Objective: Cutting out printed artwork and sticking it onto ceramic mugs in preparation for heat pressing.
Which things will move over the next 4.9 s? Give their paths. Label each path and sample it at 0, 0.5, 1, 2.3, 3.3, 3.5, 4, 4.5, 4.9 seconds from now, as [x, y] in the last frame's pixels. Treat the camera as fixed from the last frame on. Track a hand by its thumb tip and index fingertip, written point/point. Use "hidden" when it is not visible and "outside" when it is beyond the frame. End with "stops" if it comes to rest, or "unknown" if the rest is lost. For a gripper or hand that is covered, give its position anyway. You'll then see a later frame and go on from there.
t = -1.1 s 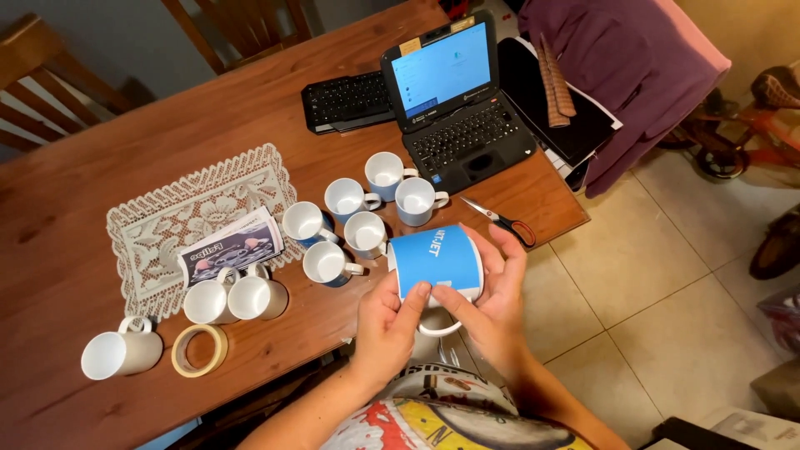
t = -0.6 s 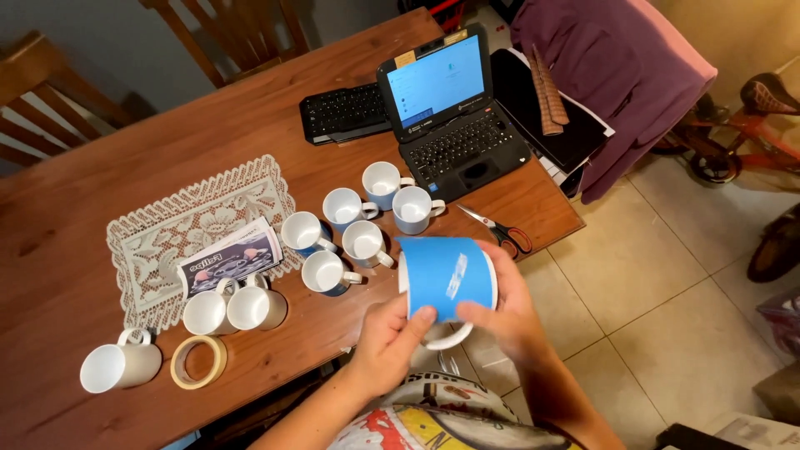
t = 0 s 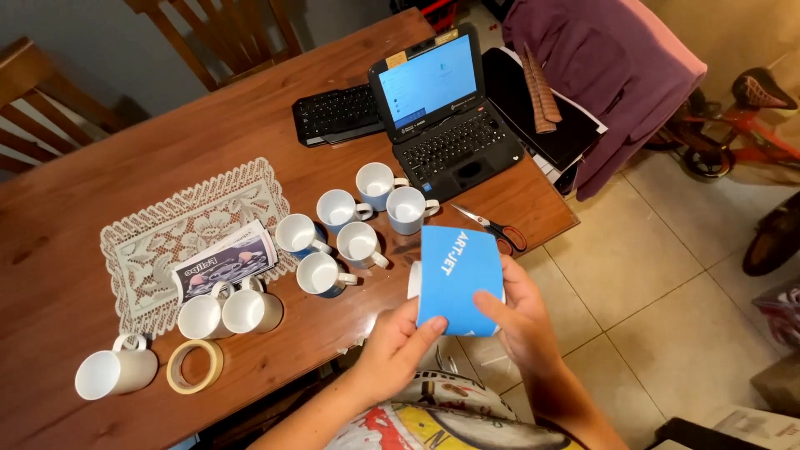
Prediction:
white ceramic mug: [450, 292] [446, 298] [456, 286] [461, 292] [299, 331] [307, 315] [376, 280] [392, 283] [408, 293]
blue transfer paper: [460, 280] [470, 283] [468, 304] [463, 323] [313, 344] [319, 331] [386, 303] [402, 304] [422, 312]
left hand: [441, 319]/[455, 317] [450, 324]/[434, 342] [449, 327]/[441, 339] [442, 328]/[442, 335] [290, 338]/[295, 339] [296, 328]/[304, 315] [374, 300]/[384, 288] [391, 306]/[399, 306] [408, 313]/[414, 314]
right hand: [478, 295]/[474, 261] [485, 276]/[479, 260] [480, 305]/[481, 278] [474, 324]/[482, 256] [372, 340]/[379, 333] [369, 331]/[373, 323] [408, 304]/[412, 305] [409, 300]/[432, 269] [422, 312]/[434, 264]

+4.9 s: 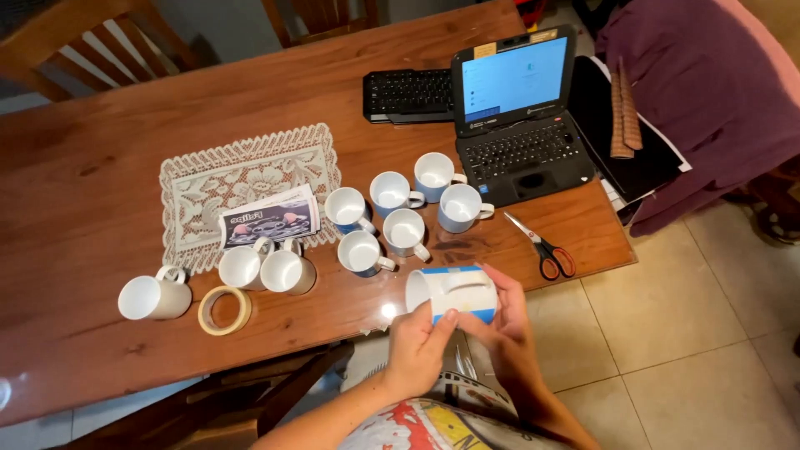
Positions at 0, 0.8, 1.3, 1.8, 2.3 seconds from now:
white ceramic mug: [451, 292] [465, 296] [462, 273] [373, 132] [379, 142]
blue transfer paper: [462, 315] [478, 316] [475, 290] [395, 149] hidden
left hand: [449, 313]/[454, 315] [469, 308]/[461, 326] [461, 284]/[470, 284] [391, 135]/[380, 145] [398, 144]/[386, 157]
right hand: [462, 315]/[483, 269] [485, 307]/[499, 273] [473, 296]/[497, 258] [488, 292]/[487, 284] [494, 311]/[492, 306]

